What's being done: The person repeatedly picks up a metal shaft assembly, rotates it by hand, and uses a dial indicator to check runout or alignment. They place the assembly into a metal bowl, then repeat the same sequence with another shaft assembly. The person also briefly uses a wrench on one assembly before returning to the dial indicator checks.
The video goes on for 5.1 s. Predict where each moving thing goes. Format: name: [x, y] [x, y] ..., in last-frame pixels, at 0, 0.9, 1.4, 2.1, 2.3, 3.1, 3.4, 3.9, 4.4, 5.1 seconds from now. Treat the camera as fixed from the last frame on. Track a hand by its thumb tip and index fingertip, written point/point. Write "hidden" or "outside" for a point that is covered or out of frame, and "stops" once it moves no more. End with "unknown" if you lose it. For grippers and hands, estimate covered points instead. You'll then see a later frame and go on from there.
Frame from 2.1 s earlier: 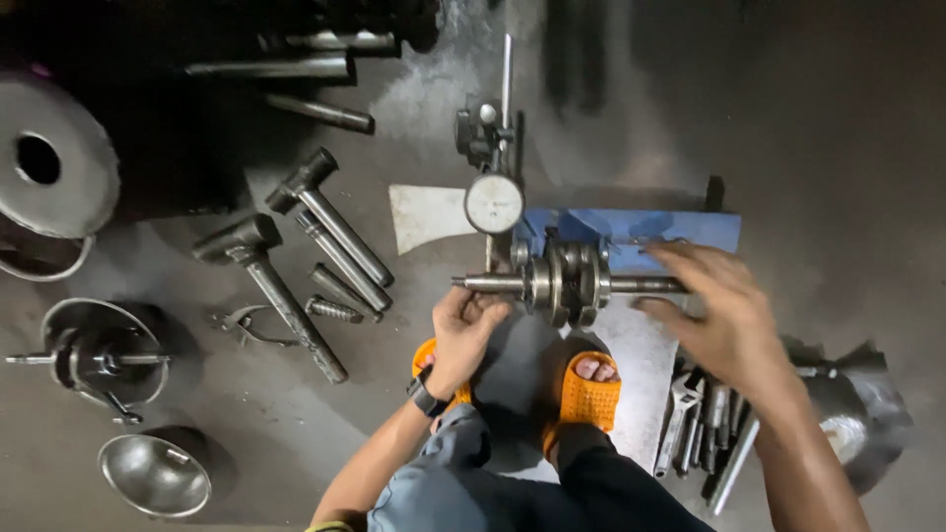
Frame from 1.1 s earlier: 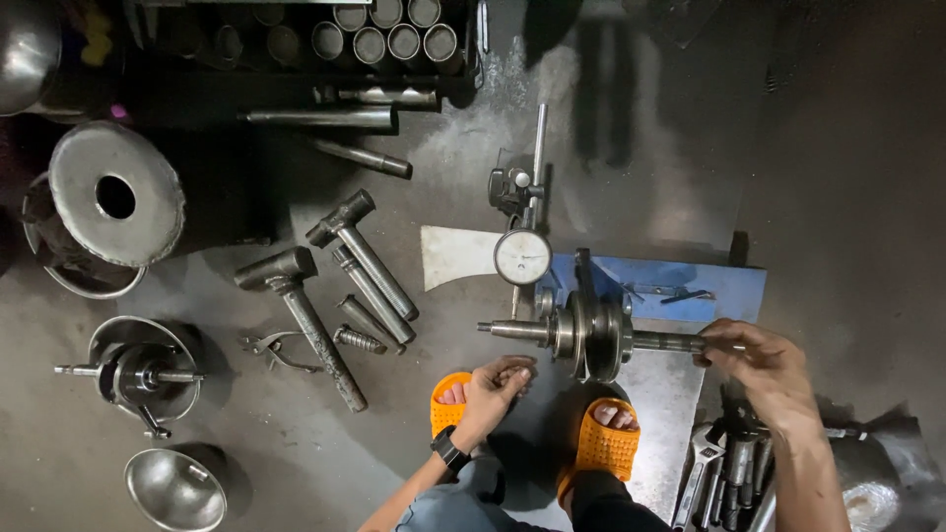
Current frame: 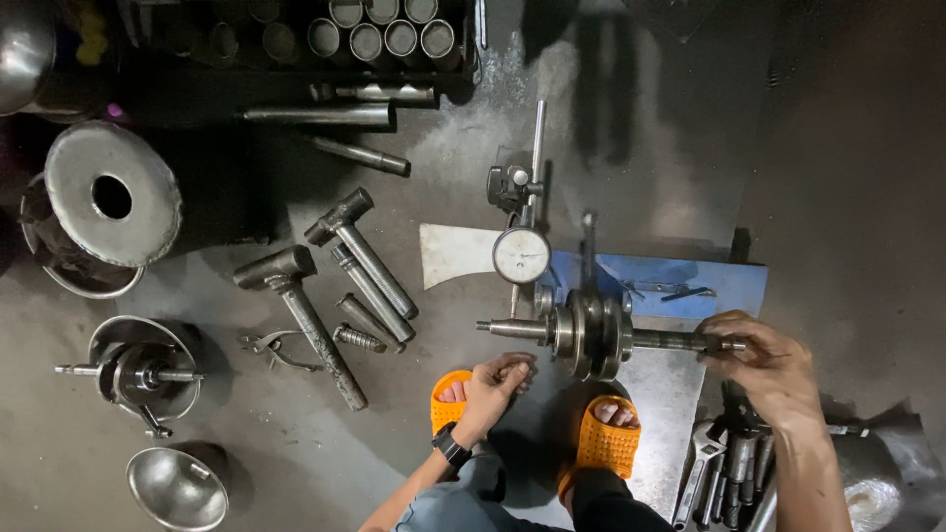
steel crankshaft assembly with connecting rod: [594, 334] [595, 330] [596, 331] [595, 333] [594, 333] [594, 338] [594, 337] [595, 336] [594, 336] [644, 503]
left hand: [526, 367]/[534, 359] [494, 204]/[495, 135] [497, 206]/[499, 140] [496, 206]/[499, 139] [494, 208]/[497, 139] [500, 204]/[497, 139] [496, 205]/[496, 138] [515, 239]/[482, 172] [519, 345]/[516, 337] [559, 452]/[610, 451]
right hand: [704, 366]/[710, 335] [706, 356]/[707, 328] [727, 337]/[717, 332] [710, 357]/[711, 332] [724, 356]/[710, 325] [725, 360]/[706, 322] [734, 353]/[711, 328] [706, 359]/[708, 337] [689, 372]/[711, 307] outside/[687, 527]

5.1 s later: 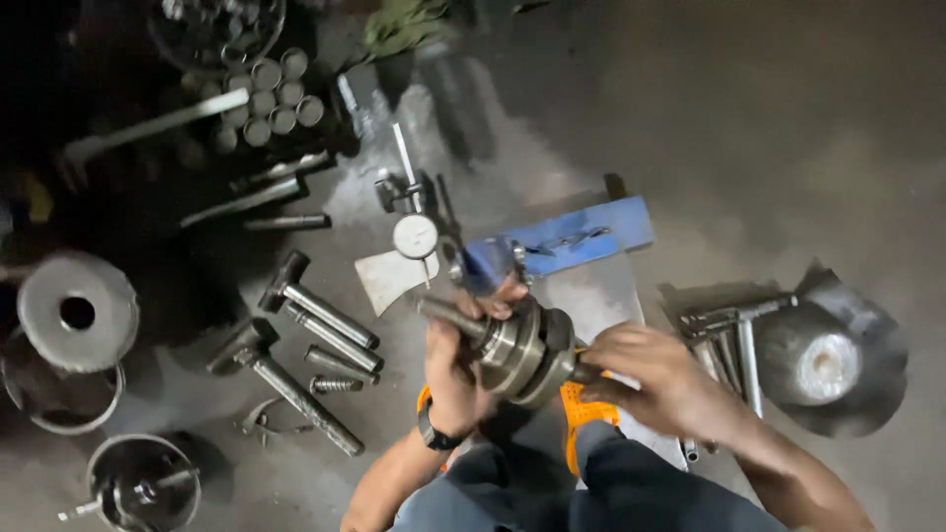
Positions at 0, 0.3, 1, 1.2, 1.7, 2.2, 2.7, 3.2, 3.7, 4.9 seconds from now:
steel crankshaft assembly with connecting rod: [528, 353] [584, 365] [889, 354] outside [895, 365] [582, 324] [485, 282] [489, 279] [506, 288] [510, 292]
left hand: [435, 325]/[480, 318] [507, 313]/[536, 322] [529, 258]/[538, 245] [417, 221]/[440, 214] [499, 283]/[508, 284] [525, 346]/[523, 339] [451, 307]/[453, 311] [456, 308]/[455, 307] [454, 331]/[455, 327] [471, 343]/[475, 336]
right hand: [587, 386]/[579, 369] [631, 301]/[560, 297] [886, 363]/[887, 373] outside [871, 372]/[936, 339] [612, 374]/[579, 272] [499, 316]/[465, 243] [501, 313]/[466, 242] [595, 250]/[583, 236] [599, 259]/[593, 256]

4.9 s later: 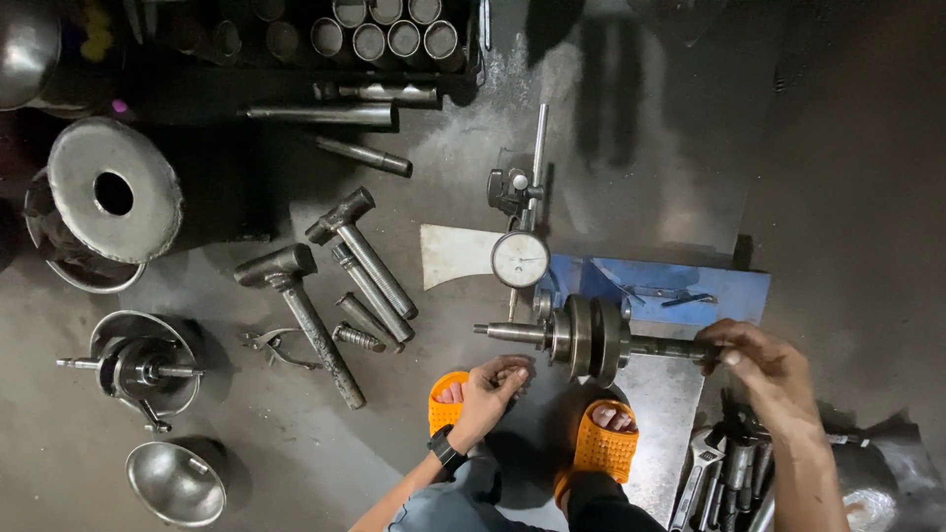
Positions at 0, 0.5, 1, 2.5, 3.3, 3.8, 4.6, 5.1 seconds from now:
steel crankshaft assembly with connecting rod: [591, 338] [592, 340] [591, 340] [652, 508] [805, 464] outside outside [602, 393]
left hand: [526, 372]/[531, 362] [525, 372]/[531, 363] [524, 372]/[531, 361] [583, 462]/[622, 463] outside [498, 202]/[517, 202] outside [542, 395]/[541, 396]
right hand: [719, 357]/[707, 344] [704, 370]/[706, 345] [709, 360]/[708, 342] outside/[690, 527] [848, 510]/[801, 466] outside outside [603, 439]/[612, 362]

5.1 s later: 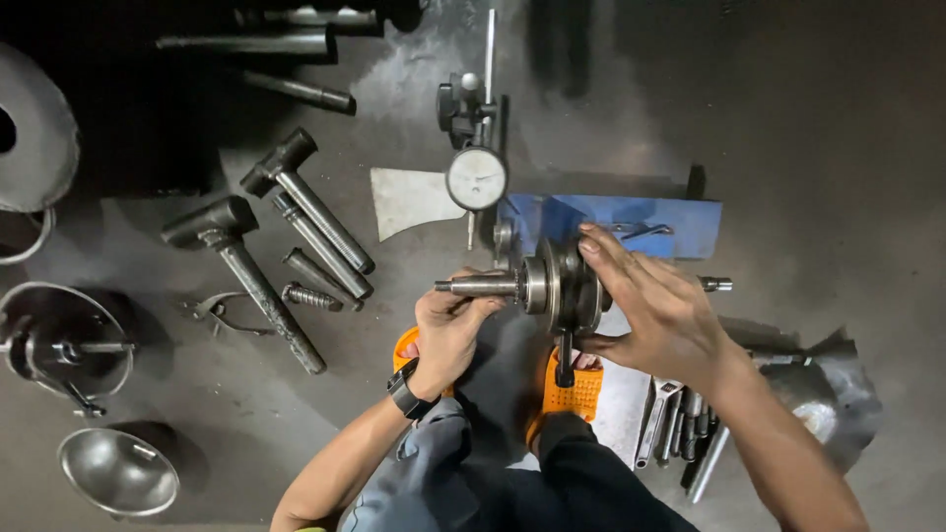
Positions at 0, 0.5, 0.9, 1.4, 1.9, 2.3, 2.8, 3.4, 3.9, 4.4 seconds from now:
steel crankshaft assembly with connecting rod: [566, 285] [552, 265] [550, 260] [556, 275] [555, 275] [555, 272] [557, 273] [558, 273] [557, 272] [557, 285]
left hand: [505, 296]/[504, 299] [497, 278]/[495, 277] [499, 274]/[493, 269] [488, 317]/[491, 304] [488, 313]/[492, 301] [488, 312]/[492, 301] [487, 311]/[492, 300] [485, 309]/[492, 301] [484, 299]/[490, 291] [495, 284]/[498, 284]
right hand: [569, 336]/[574, 243] [557, 307]/[557, 220] [562, 313]/[568, 220] [678, 272]/[668, 268] [667, 280]/[663, 272] [667, 290]/[666, 256] [668, 282]/[665, 269] [670, 282]/[665, 271] [664, 291]/[667, 266] [664, 304]/[683, 280]

